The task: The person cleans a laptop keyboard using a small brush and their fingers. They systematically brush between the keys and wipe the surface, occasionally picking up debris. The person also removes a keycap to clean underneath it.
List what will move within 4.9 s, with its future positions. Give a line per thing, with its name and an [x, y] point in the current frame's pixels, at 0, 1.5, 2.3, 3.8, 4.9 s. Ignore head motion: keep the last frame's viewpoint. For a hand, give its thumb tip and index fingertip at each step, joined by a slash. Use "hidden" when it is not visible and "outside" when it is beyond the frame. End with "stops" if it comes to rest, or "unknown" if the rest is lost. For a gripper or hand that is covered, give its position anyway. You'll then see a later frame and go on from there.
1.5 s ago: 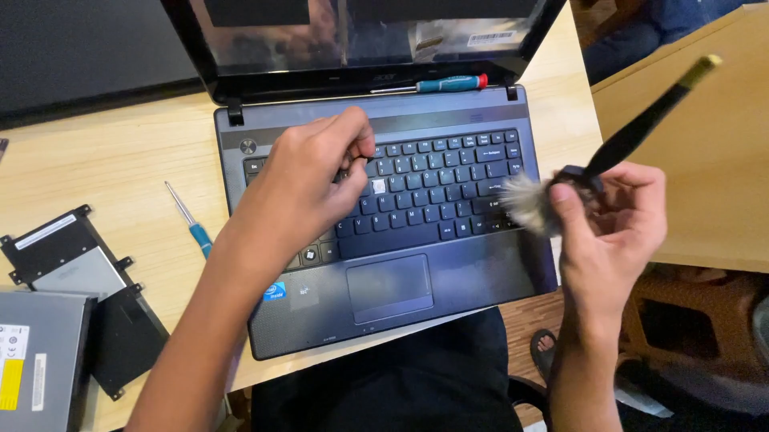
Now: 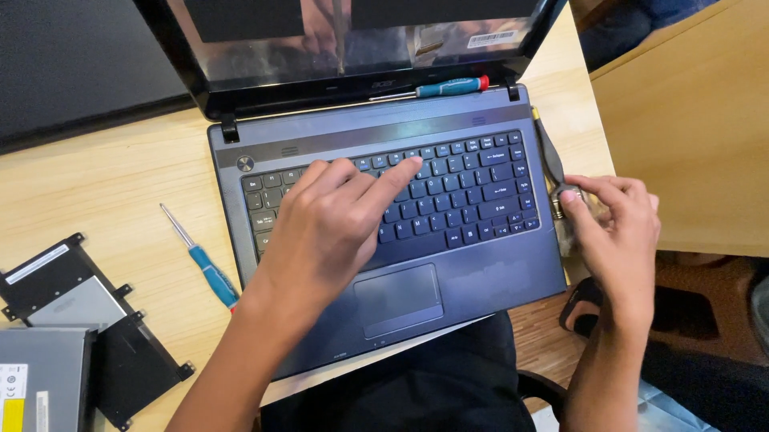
left hand: [356, 196]/[410, 157] [367, 220]/[380, 206] [370, 206]/[360, 195] [362, 206]/[369, 178] [363, 184]/[363, 181]
right hand: [567, 196]/[569, 179] [417, 218]/[398, 202] [422, 205]/[410, 199] [443, 187]/[428, 188] [564, 202]/[594, 168]

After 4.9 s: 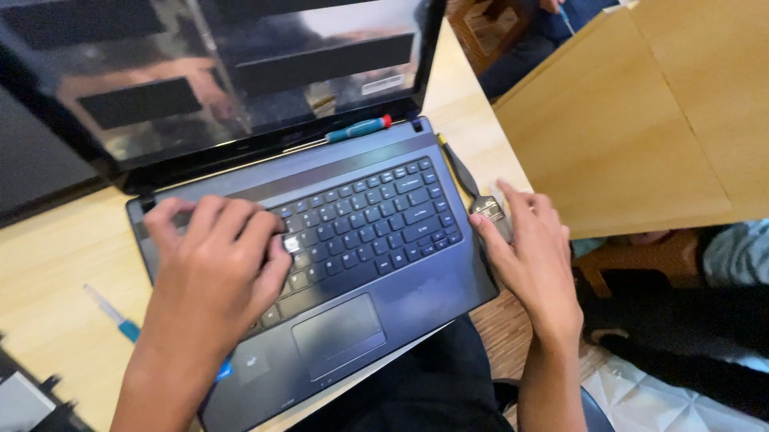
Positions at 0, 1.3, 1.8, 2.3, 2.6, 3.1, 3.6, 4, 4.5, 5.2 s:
small paintbrush with black handle and yellow tip: [479, 200] [413, 175] [468, 200] stops
black keycap: [281, 230] [231, 244] [264, 257] [282, 258] [276, 262] [284, 261] hidden hidden hidden hidden
left hand: [276, 238]/[274, 236] [229, 251]/[228, 247] [258, 264]/[254, 275] [274, 267]/[279, 264] [260, 271]/[265, 244] [270, 278]/[276, 259] [271, 286]/[274, 266] [278, 283]/[277, 269] [280, 289]/[277, 276] [287, 284]/[279, 268]
right hand: [476, 217]/[499, 180] [423, 194]/[420, 167] [494, 175]/[495, 161] [293, 260]/[277, 256] [295, 261]/[292, 260] [302, 271]/[290, 261] [302, 268]/[291, 261] [298, 259]/[293, 259] [298, 270]/[289, 262] [296, 272]/[313, 274]

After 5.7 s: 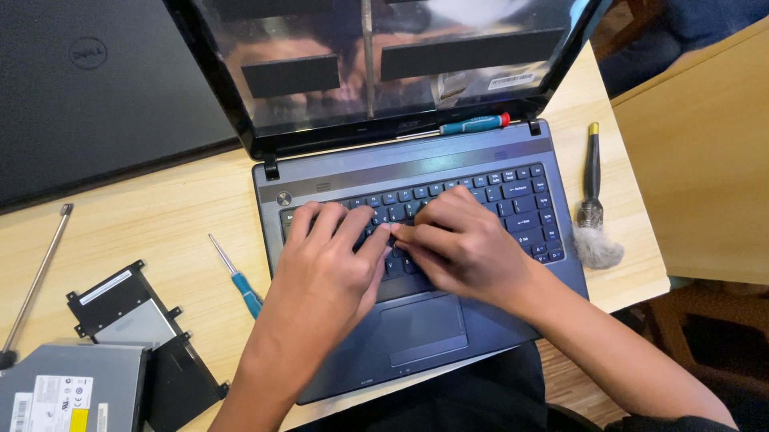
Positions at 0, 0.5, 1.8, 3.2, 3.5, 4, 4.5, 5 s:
small paintbrush with black handle and yellow tip: [591, 202] [591, 202] [591, 202] [573, 213] [569, 219] [392, 251] [348, 251] [465, 174]
black keycap: hidden hidden hidden hidden hidden [333, 209] [327, 202] [348, 222]
left hand: [384, 247]/[383, 225] [386, 250]/[383, 231] [383, 263]/[381, 238] [352, 254]/[351, 232] [353, 248]/[348, 237] [325, 215]/[326, 218] [310, 226]/[323, 212] [346, 228]/[341, 226]
right hand: [401, 240]/[396, 232] [395, 243]/[403, 241] [404, 248]/[393, 242] [570, 220]/[583, 200] [560, 227]/[577, 207] [381, 265]/[398, 249] [364, 263]/[365, 244] [458, 190]/[468, 194]

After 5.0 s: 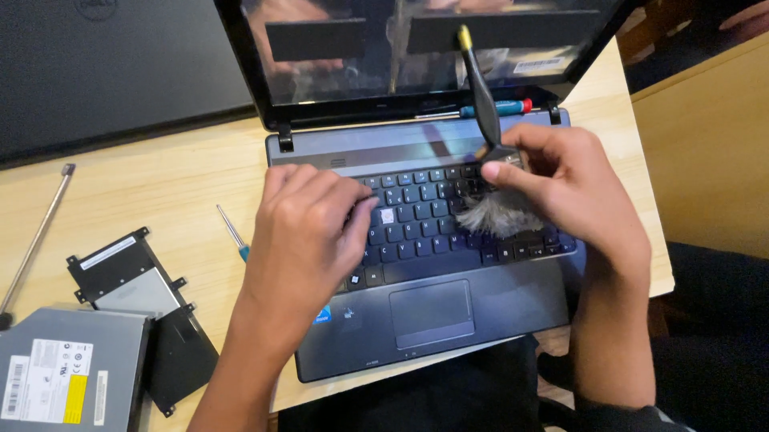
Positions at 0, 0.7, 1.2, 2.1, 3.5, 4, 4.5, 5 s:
small paintbrush with black handle and yellow tip: [496, 152] [606, 196] stops
black keycap: [374, 196] [386, 211] [393, 218] [387, 214] [390, 218] [384, 215] [383, 217] [390, 218]
left hand: [371, 201]/[366, 199] [378, 211]/[366, 222] [364, 213]/[370, 230] [374, 208]/[371, 193] [385, 224]/[374, 173] [375, 220]/[372, 178] [375, 221]/[371, 172] [380, 220]/[370, 179]
right hand: [482, 172]/[493, 177] [616, 178]/[627, 151] [401, 217]/[396, 218] [404, 229]/[391, 215] [394, 225]/[392, 217] [393, 219]/[393, 217] [386, 218]/[395, 216] [400, 225]/[394, 217]

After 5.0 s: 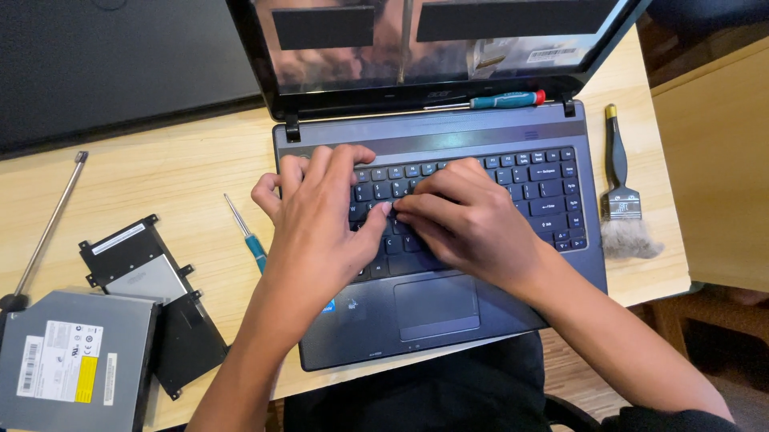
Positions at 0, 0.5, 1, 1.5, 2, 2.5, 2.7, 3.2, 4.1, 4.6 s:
small paintbrush with black handle and yellow tip: [621, 188] [621, 188] [621, 188] [621, 188] [621, 188] [621, 188] [621, 188] [635, 192] [659, 199] [362, 216]
black keycap: hidden hidden hidden hidden hidden hidden hidden hidden [345, 190] [293, 144]
left hand: [382, 208]/[373, 166] [381, 214]/[373, 161] [375, 221]/[365, 168] [365, 197]/[360, 165] [380, 202]/[367, 159] [366, 224]/[361, 209] [373, 216]/[362, 204] [368, 228]/[358, 204] [339, 197]/[341, 192] [289, 150]/[295, 144]
right hand: [402, 214]/[396, 206] [405, 216]/[396, 210] [398, 225]/[409, 225] [403, 211]/[386, 210] [398, 224]/[394, 220] [429, 201]/[416, 196] [459, 170]/[447, 173] [616, 116]/[587, 113] [631, 215]/[663, 204] [371, 214]/[352, 211]

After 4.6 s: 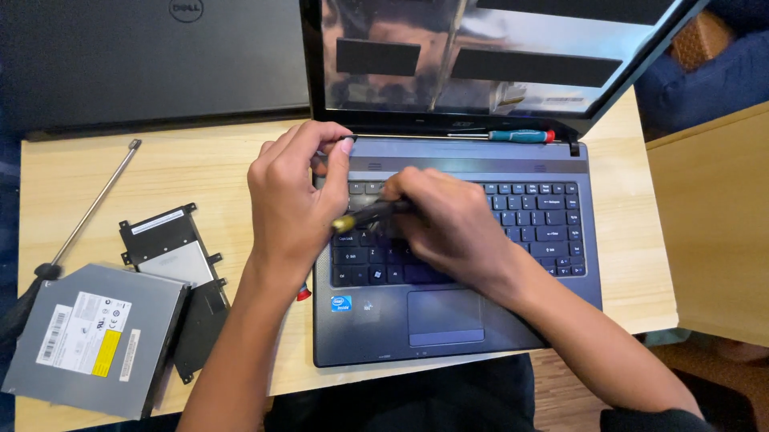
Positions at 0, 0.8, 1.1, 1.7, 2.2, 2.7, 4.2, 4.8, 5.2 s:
small paintbrush with black handle and yellow tip: [399, 208] [628, 165] [622, 222] [641, 220] stops
black keycap: [350, 138] [387, 200] [399, 221] [401, 216] [403, 211] [407, 214] [414, 208] hidden hidden
left hand: [345, 142]/[352, 138] [384, 221]/[380, 230] [395, 234]/[404, 218] [394, 207]/[398, 198] [402, 225]/[403, 201] [402, 226]/[393, 212] [403, 214]/[405, 207] [400, 221]/[407, 211] [400, 233]/[404, 217]
right hand: [401, 211]/[390, 203] [591, 185]/[634, 166] [608, 237]/[629, 219] [421, 247]/[406, 218] [417, 251]/[415, 219] [417, 220]/[413, 212] [421, 232]/[415, 224] [427, 228]/[419, 224] [425, 228]/[422, 224]

